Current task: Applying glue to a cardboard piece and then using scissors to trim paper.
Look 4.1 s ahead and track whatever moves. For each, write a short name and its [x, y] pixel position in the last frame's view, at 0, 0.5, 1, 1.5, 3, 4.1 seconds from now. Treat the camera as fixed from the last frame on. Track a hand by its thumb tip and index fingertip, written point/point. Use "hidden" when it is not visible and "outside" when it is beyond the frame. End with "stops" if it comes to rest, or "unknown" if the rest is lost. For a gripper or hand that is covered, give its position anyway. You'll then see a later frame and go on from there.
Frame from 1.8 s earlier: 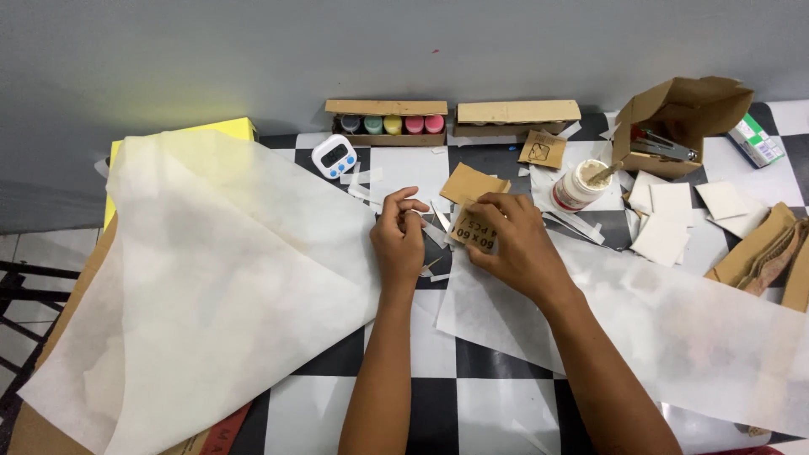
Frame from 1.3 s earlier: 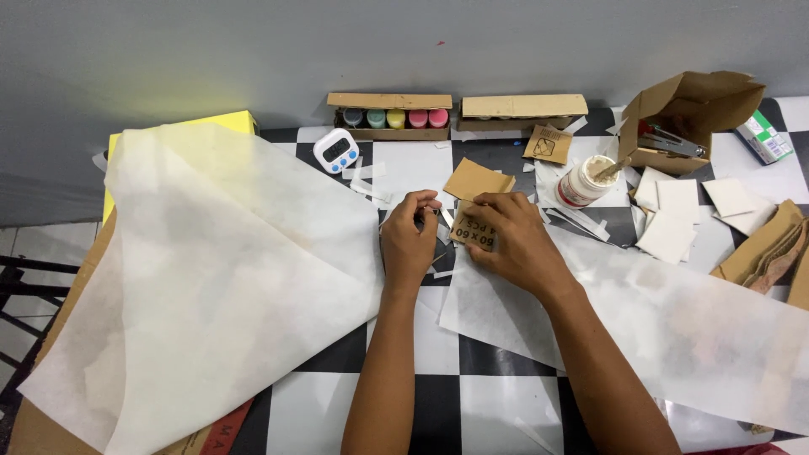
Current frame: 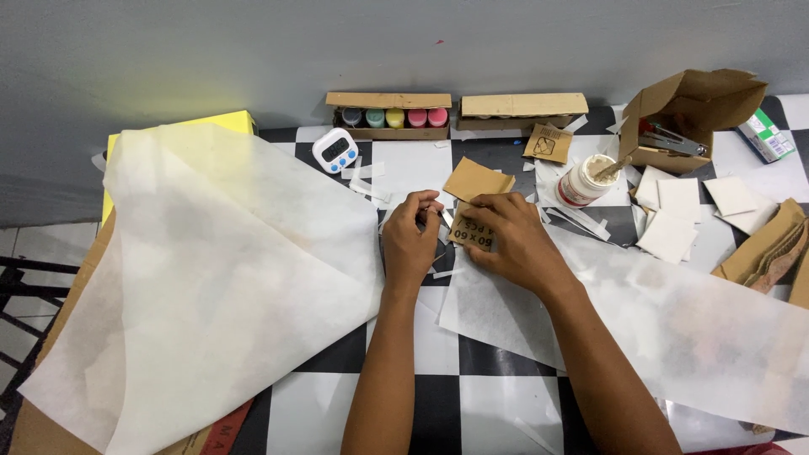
printed cardboard square with white backing: [474, 229] [474, 228] [475, 226] [483, 228] [454, 218] [454, 219]
long translucent white paper sheet: [638, 321] [638, 321] [638, 321] [638, 321] [622, 286] [624, 285]
left hand: [430, 210]/[437, 199] [431, 211]/[438, 199] [451, 223]/[448, 220] [470, 232]/[461, 216] [445, 211]/[457, 203] [463, 217]/[459, 208]
right hand: [467, 250]/[465, 215] [466, 249]/[464, 215] [475, 241]/[477, 207] [481, 236]/[481, 200] [478, 231]/[477, 251] [480, 234]/[479, 251]

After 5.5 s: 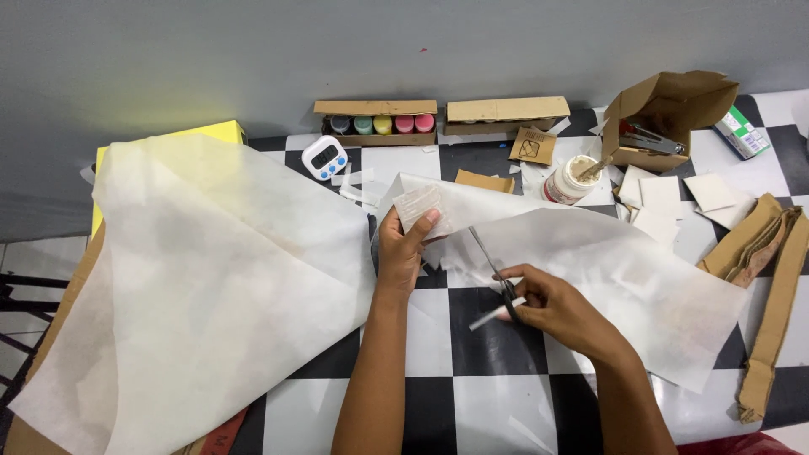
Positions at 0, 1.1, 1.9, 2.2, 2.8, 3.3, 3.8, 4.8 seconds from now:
printed cardboard square with white backing: [421, 212] [426, 216] [430, 220] [426, 222] [435, 228] [437, 230] [437, 230] [433, 239]
long translucent white paper sheet: [600, 276] [591, 277] [590, 277] [590, 278] [590, 277] [589, 279] [590, 279] [583, 248]
black-handled scissors: [498, 276] [474, 262] [475, 259] [471, 258] [474, 257] [475, 257] [475, 256] [554, 273]
left hand: [436, 208]/[426, 201] [441, 212]/[431, 206] [447, 216]/[435, 210] [442, 214]/[432, 211] [453, 221]/[443, 216] [452, 223]/[444, 216] [452, 222]/[444, 216] [447, 227]/[444, 224]
right hand: [508, 315]/[497, 280] [471, 294]/[472, 255] [467, 286]/[470, 249] [467, 287]/[469, 250] [466, 284]/[468, 245] [465, 285]/[469, 245] [465, 286]/[471, 247] [566, 321]/[529, 268]

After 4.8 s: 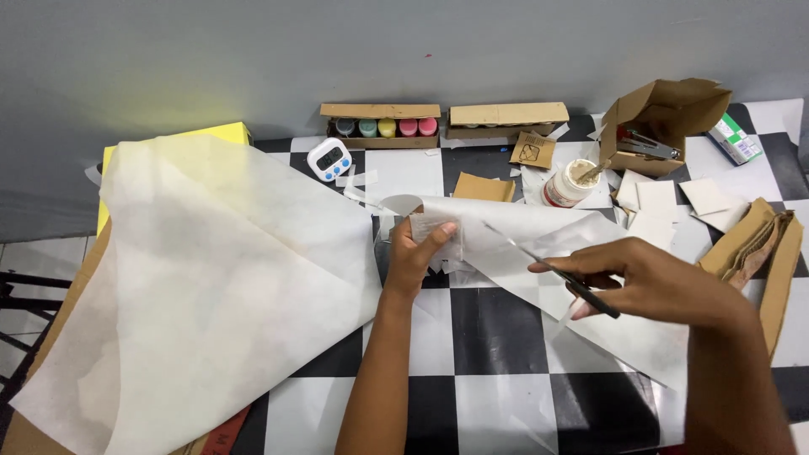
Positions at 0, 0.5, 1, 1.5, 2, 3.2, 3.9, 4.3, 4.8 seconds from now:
long translucent white paper sheet: [582, 246] [586, 254] [593, 273] [590, 276] [588, 275] [587, 269] [589, 309] [591, 311] [590, 300]
black-handled scissors: [554, 269] [513, 276] [490, 265] [478, 251] [486, 255] [476, 249] [508, 258] [515, 258] [521, 251]
left hand: [450, 226]/[446, 223] [448, 221]/[442, 206] [451, 219]/[448, 215] [455, 223]/[452, 214] [458, 226]/[454, 218] [455, 224]/[452, 216] [451, 230]/[451, 219] [440, 227]/[441, 219] [448, 232]/[452, 220]
right hand: [566, 316]/[529, 265] [530, 309]/[506, 270] [484, 303]/[481, 259] [464, 289]/[462, 241] [483, 288]/[475, 251] [468, 282]/[461, 261] [517, 290]/[496, 253] [528, 302]/[501, 257] [535, 287]/[507, 254]

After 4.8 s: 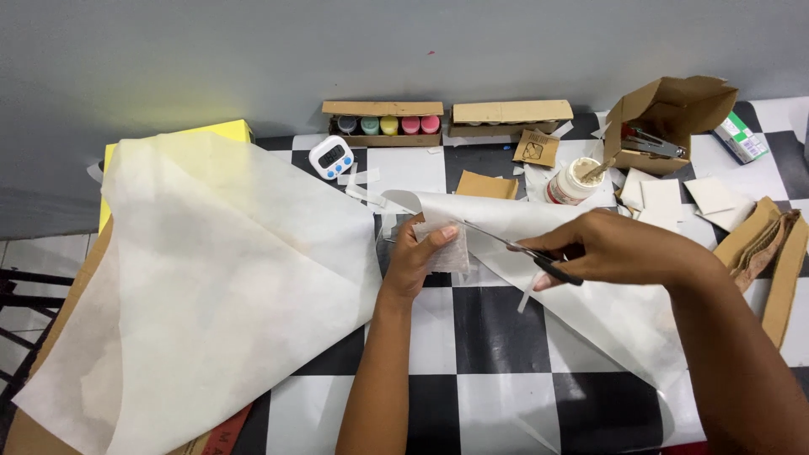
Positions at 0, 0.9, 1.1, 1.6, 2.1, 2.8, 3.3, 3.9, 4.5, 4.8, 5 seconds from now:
printed cardboard square with white backing: [442, 246] [443, 249] [445, 249] [446, 250] [445, 249] [438, 228] [440, 217] [456, 227] [433, 221] [429, 214] [425, 212]
long translucent white paper sheet: [594, 300] [595, 276] [596, 277] [597, 277] [596, 277] [589, 260] [589, 260] [589, 260] [589, 260] [590, 261] [595, 274]
black-handled scissors: [525, 250] [504, 225] [506, 224] [503, 223] [503, 223] [503, 201] [482, 210] [495, 207] [480, 214] [478, 228] [481, 231]
left hand: [451, 230]/[455, 219] [459, 235]/[461, 224] [459, 236]/[460, 230] [460, 238]/[459, 234] [460, 237]/[458, 234] [444, 212]/[441, 219] [440, 215]/[428, 216] [490, 250]/[470, 205] [426, 211]/[441, 194] [414, 198]/[438, 184] [416, 217]/[425, 180]
right hand: [538, 286]/[510, 252] [539, 241]/[498, 223] [538, 250]/[499, 220] [536, 244]/[499, 224] [535, 237]/[498, 221] [513, 241]/[500, 207] [492, 245]/[488, 211] [499, 239]/[499, 209] [489, 241]/[489, 208] [493, 256]/[486, 226] [493, 261]/[488, 229]

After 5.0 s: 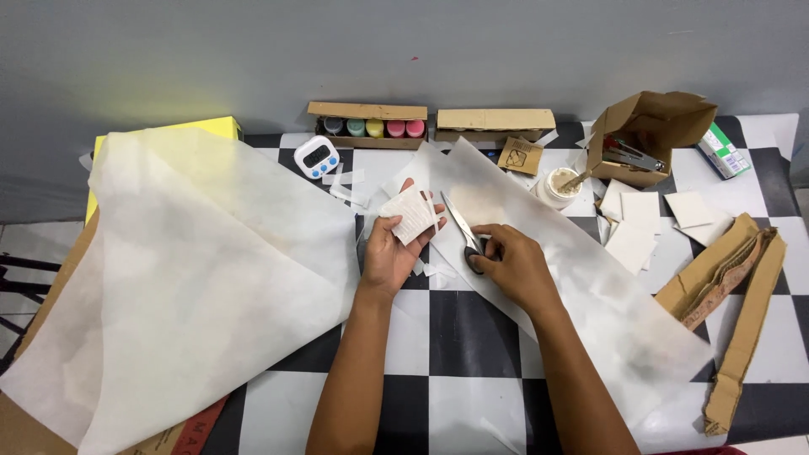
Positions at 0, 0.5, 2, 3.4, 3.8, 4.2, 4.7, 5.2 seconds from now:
printed cardboard square with white backing: [410, 214] [405, 214] [397, 202] [387, 200] [387, 200] [390, 201] [392, 202] [396, 202]
long translucent white paper sheet: [571, 281] [586, 296] [616, 301] [605, 308] stops
black-handled scissors: [465, 234] [492, 268] [451, 206] [432, 224] [432, 224] [437, 222] stops
left hand: [400, 218]/[412, 182] [396, 218]/[405, 179] [405, 205]/[397, 200] [402, 202]/[388, 194] [404, 202]/[388, 196] [406, 202]/[390, 197] [408, 205]/[392, 201] [413, 208]/[397, 204]
right hand: [476, 264]/[473, 232] [507, 299]/[500, 269] [447, 242]/[447, 204] [431, 260]/[431, 216] [436, 255]/[433, 216] [446, 249]/[440, 216] [453, 247]/[443, 216] [452, 245]/[444, 217]

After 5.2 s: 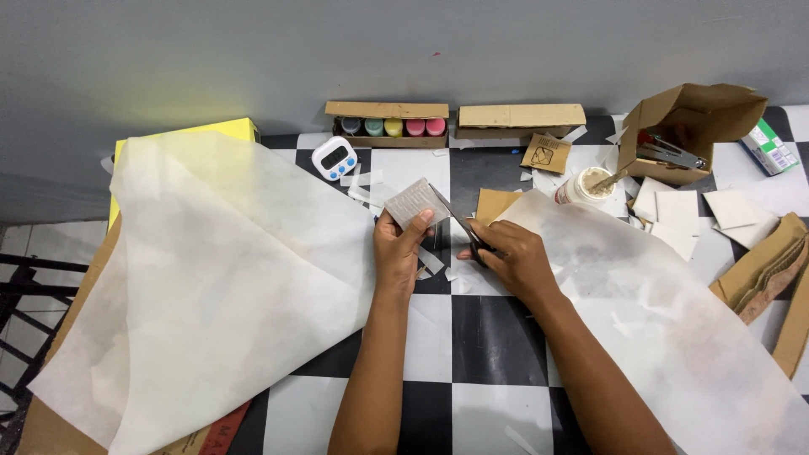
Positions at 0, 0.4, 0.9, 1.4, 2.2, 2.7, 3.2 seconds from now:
black-handled scissors: [463, 225] [478, 216] [459, 229] [455, 227] [458, 225] stops
left hand: [433, 212]/[416, 208] [437, 213]/[420, 207] [422, 205]/[404, 195] [421, 204]/[403, 194] [422, 201]/[404, 196] [429, 205]/[410, 194] [435, 208]/[417, 196]
right hand: [473, 249]/[465, 220] [465, 249]/[472, 208] [454, 266]/[457, 219] [455, 265]/[456, 221] [470, 252]/[463, 219] [466, 251]/[464, 220] [458, 254]/[461, 220]

